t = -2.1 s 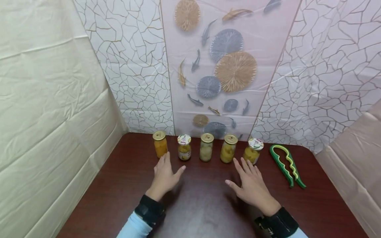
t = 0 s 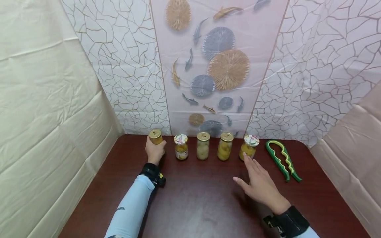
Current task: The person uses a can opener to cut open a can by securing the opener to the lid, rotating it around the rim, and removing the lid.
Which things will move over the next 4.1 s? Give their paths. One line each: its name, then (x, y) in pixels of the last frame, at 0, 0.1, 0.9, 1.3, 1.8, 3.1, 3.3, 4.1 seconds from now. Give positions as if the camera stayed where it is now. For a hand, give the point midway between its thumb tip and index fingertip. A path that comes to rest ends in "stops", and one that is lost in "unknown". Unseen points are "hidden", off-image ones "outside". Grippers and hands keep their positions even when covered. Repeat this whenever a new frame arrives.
tall glass jar of orange fruit: (157, 141) (156, 141) (158, 146) (167, 155) (169, 156) (180, 162) (182, 161) (192, 167)
gold metal jar lid: (155, 134) (155, 134) (156, 138) (164, 146) (167, 146) (179, 152) (181, 151) (194, 156)
green and yellow jar opener: (283, 159) (283, 159) (283, 159) (280, 154) (279, 153) (280, 136) (271, 133) (230, 151)
left hand: (164, 137) (164, 137) (166, 139) (175, 148) (179, 148) (191, 154) (194, 155) (203, 160)
right hand: (242, 164) (242, 164) (281, 158) (281, 160) (281, 161) (282, 147) (273, 146) (238, 160)

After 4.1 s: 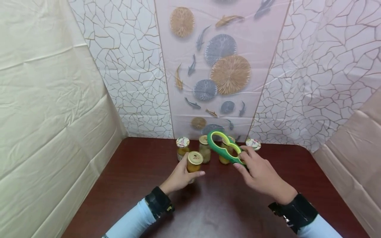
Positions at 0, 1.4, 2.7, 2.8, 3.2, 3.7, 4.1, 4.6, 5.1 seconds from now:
tall glass jar of orange fruit: (194, 168) (205, 176) (204, 179) (205, 178) (207, 177) (206, 177) (204, 172) (193, 178) (185, 178)
gold metal jar lid: (195, 158) (207, 163) (207, 163) (208, 162) (210, 159) (209, 159) (210, 154) (231, 148) (234, 150)
green and yellow jar opener: (229, 150) (207, 164) (207, 164) (207, 163) (209, 160) (208, 160) (209, 155) (230, 148) (233, 150)
left hand: (205, 162) (216, 168) (217, 169) (218, 169) (223, 167) (221, 167) (216, 164) (204, 171) (194, 172)
right hand: (239, 163) (215, 165) (225, 168) (226, 166) (225, 159) (224, 159) (224, 157) (244, 153) (247, 156)

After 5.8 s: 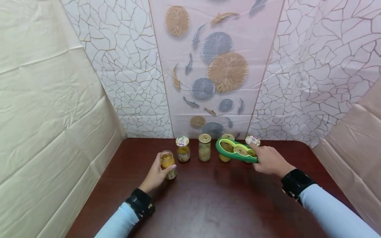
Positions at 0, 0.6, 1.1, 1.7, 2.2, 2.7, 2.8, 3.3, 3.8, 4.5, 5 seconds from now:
tall glass jar of orange fruit: (168, 165) (161, 150) stops
gold metal jar lid: (240, 151) (238, 153) (235, 153) (235, 157) (236, 156) (232, 156) (231, 156) (218, 167) (215, 168) (213, 165) (196, 164)
green and yellow jar opener: (239, 151) (237, 153) (234, 153) (234, 157) (235, 156) (231, 156) (230, 157) (216, 167) (213, 168) (212, 166) (225, 156)
left hand: (177, 158) (169, 144) (168, 141) (167, 143) (164, 156) (178, 161) (185, 162) (217, 164) (218, 162) (217, 160) (205, 165)
right hand: (255, 156) (252, 157) (249, 158) (249, 162) (250, 160) (247, 161) (246, 161) (234, 168) (230, 169) (228, 165) (241, 158)

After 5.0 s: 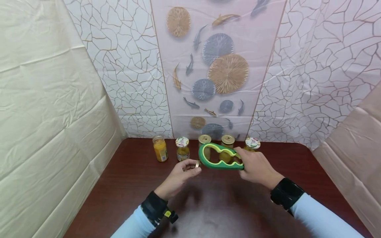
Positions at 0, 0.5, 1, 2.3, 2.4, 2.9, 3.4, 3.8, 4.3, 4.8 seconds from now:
gold metal jar lid: (195, 165) (187, 170) (174, 178) (157, 176) stops
green and yellow jar opener: (224, 157) (233, 153) (234, 154) (238, 150) stops
left hand: (204, 166) (194, 169) (183, 178) (165, 176) (165, 176) (164, 175) (174, 169) (183, 170) (185, 152) (189, 149)
right hand: (241, 159) (247, 158) (247, 158) (251, 156) (252, 155) (254, 152) (254, 152) (254, 155) stops

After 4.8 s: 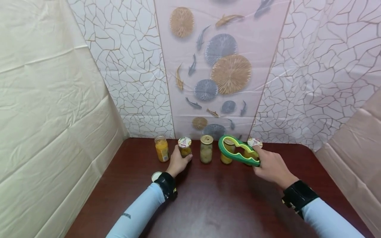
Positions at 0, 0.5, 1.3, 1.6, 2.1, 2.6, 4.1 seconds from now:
green and yellow jar opener: (240, 151) (240, 151) (239, 151) (233, 153) (211, 158) (209, 159) (208, 162)
short labeled glass jar of yellow fruit: (186, 152) (185, 152) (192, 165) (195, 166) (206, 172) (206, 174) (203, 174)
white patterned jar lid: (185, 142) (184, 142) (192, 153) (196, 155) (209, 158) (210, 159) (209, 162)
left hand: (191, 149) (191, 148) (197, 160) (201, 162) (213, 164) (212, 166) (211, 169)
right hand: (256, 157) (255, 155) (253, 155) (245, 156) (227, 157) (223, 155) (216, 161)

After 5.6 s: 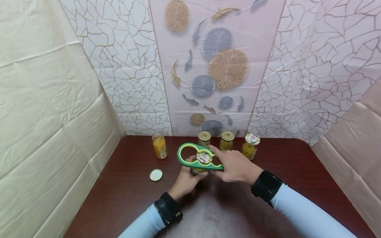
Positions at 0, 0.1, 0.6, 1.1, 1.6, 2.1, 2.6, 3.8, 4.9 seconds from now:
green and yellow jar opener: (203, 158) (203, 158) (204, 157) (205, 159) (205, 160) (203, 161) (201, 161) (210, 149) (220, 152)
short labeled glass jar of yellow fruit: (199, 170) (200, 170) (200, 170) (201, 171) (200, 171) (199, 172) (199, 173) (198, 168) (187, 158)
white patterned jar lid: (204, 157) (204, 157) (205, 158) (207, 159) (206, 160) (204, 160) (202, 160) (211, 150) (221, 152)
left hand: (208, 163) (207, 163) (208, 164) (209, 165) (209, 166) (211, 165) (212, 167) (208, 167) (195, 155)
right hand: (213, 159) (213, 158) (212, 158) (213, 158) (212, 161) (211, 166) (210, 163) (218, 150) (228, 154)

